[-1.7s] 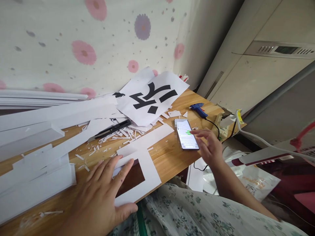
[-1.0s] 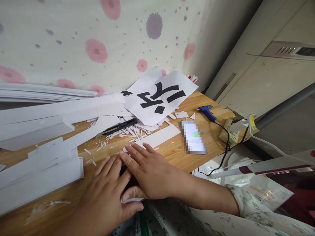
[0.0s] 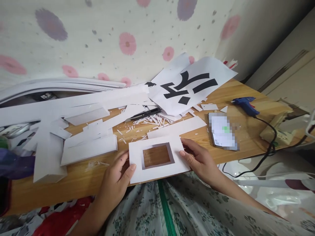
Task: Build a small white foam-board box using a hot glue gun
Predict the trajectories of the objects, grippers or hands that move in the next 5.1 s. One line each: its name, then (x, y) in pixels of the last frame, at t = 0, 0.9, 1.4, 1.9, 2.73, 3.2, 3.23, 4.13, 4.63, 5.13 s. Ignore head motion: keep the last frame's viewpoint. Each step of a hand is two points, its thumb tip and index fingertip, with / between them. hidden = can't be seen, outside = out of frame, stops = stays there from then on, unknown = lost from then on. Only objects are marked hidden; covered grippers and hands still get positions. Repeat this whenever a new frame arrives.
white foam-board box with rectangular window: (157, 157) (143, 130) (136, 112) (138, 112) (135, 112) (149, 112) (148, 113) (136, 116) stops
left hand: (133, 163)/(132, 153) (120, 140)/(119, 124) (117, 116)/(119, 115) (128, 124)/(115, 116) (126, 130)/(128, 128) (126, 130)/(114, 113) (121, 127)/(116, 113) (131, 127)/(124, 116) (127, 126)/(119, 113) (132, 129)/(124, 118)
right hand: (179, 151)/(174, 141) (156, 119)/(152, 109) unknown

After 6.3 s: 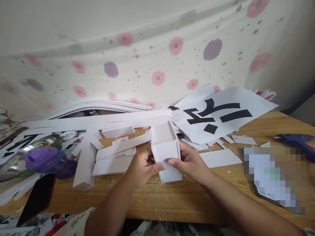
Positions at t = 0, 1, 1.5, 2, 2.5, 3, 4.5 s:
white foam-board box with rectangular window: (166, 149) (182, 149) (207, 151) (205, 157) (196, 158) (193, 161) (189, 165)
U-shaped white foam-board piece: hidden (137, 143) (133, 149) (137, 157) stops
short white foam-board strip: hidden hidden (180, 167) (177, 177) (170, 183) (167, 183) hidden
left hand: (167, 164)/(165, 151) (145, 160)/(146, 154) (132, 160)/(136, 153) (130, 150)/(123, 149) (174, 159)/(166, 159) (173, 163)/(169, 161) (167, 165)/(168, 162)
right hand: (166, 159)/(168, 154) (186, 154)/(182, 144) (232, 155)/(231, 155) (222, 162)/(222, 161) (203, 179)/(197, 167) (188, 192)/(186, 176) (187, 208)/(186, 191)

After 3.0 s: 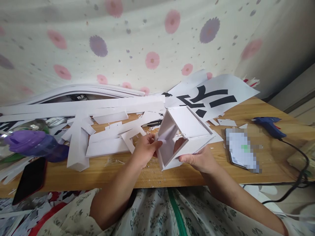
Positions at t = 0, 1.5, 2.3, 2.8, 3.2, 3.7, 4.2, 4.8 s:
white foam-board box with rectangular window: (184, 136) (180, 141) (186, 141) (191, 139) (194, 140) (198, 136) (196, 137) (210, 128)
short white foam-board strip: (159, 156) hidden (162, 164) (163, 165) (165, 166) (164, 160) (163, 163) (146, 165)
left hand: (165, 140)/(162, 140) (160, 144)/(161, 141) (162, 145)/(161, 141) (164, 139)/(162, 142) (163, 137)/(161, 144) (161, 135)/(160, 136) (166, 143)/(161, 141) (155, 147)/(154, 146)
right hand: (178, 159)/(177, 149) (177, 171)/(176, 160) (180, 170)/(179, 157) (187, 166)/(185, 155) (200, 161)/(200, 157) (195, 167)/(196, 156) (196, 162)/(197, 154) (221, 145)/(216, 146)

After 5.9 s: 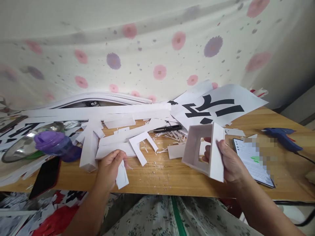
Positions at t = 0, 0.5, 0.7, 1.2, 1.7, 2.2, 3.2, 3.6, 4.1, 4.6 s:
white foam-board box with rectangular window: (204, 150) (200, 146) (200, 147) (189, 133) stops
short white foam-board strip: (122, 174) (125, 168) (125, 167) (130, 175) (163, 185) (165, 188) (160, 185) (162, 182) (161, 185) (163, 181)
left hand: (124, 151)/(125, 159) (120, 146)/(131, 149) (122, 147)/(132, 152) (136, 155)/(136, 158) (162, 156)/(175, 172) (164, 163)/(178, 172) (154, 159)/(172, 171) (157, 158)/(172, 163) (170, 167)/(167, 179) (169, 167)/(168, 179)
right hand: (217, 136)/(204, 140) (199, 129)/(201, 139) (201, 138)/(202, 140) (202, 138)/(203, 134) (171, 165)/(165, 159) (175, 161)/(176, 166) (174, 168)/(168, 165) (175, 163)/(173, 161) (173, 166)/(167, 163) (175, 168)/(170, 169)

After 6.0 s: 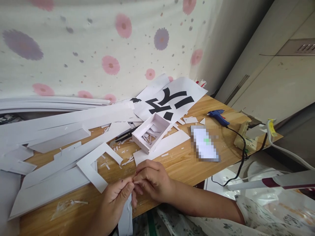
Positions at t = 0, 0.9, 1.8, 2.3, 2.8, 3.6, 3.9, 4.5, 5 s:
short white foam-board strip: (125, 215) (126, 213) (140, 173) (154, 178) (139, 191) (128, 186) (137, 198) (142, 194) (138, 184)
small white foam-board fragment: hidden hidden (110, 172) (112, 182) (132, 181) (146, 184) (150, 184) (152, 180) (151, 179)
left hand: (132, 181)/(139, 191) (131, 180)/(130, 195) (115, 170)/(118, 159) (121, 177)/(119, 172) (121, 181)/(128, 168) (121, 197)/(123, 181) (122, 198)/(132, 183) (148, 205)/(143, 187) (130, 198)/(144, 191)
right hand: (136, 182)/(135, 184) (133, 192)/(126, 180) (147, 176)/(145, 177) (161, 172)/(163, 174) (146, 181)/(146, 177) (147, 188)/(139, 181) (152, 182)/(147, 188) (159, 181)/(151, 180) (153, 177)/(150, 176)

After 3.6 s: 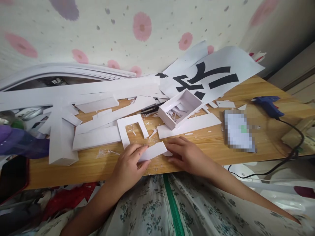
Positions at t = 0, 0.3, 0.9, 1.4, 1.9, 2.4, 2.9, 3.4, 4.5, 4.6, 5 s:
short white foam-board strip: (153, 151) (160, 162) (163, 161) (161, 152) (159, 152) (158, 153) (159, 154) (158, 155) (153, 155) stops
left hand: (146, 157)/(148, 147) (148, 159)/(157, 150) (167, 170)/(164, 156) (154, 161)/(166, 158) (155, 156)/(162, 155) (154, 156)/(159, 152) (154, 156)/(160, 153) (154, 157)/(161, 154) (127, 148)/(132, 143) (119, 145)/(124, 137) (120, 134)/(128, 131)
right hand: (169, 157)/(162, 150) (174, 154)/(169, 157) (181, 155)/(172, 152) (175, 150)/(172, 149) (173, 148)/(170, 151) (175, 153)/(172, 154) (172, 147)/(170, 152) (173, 151)/(171, 152) (172, 155)/(166, 145) stops

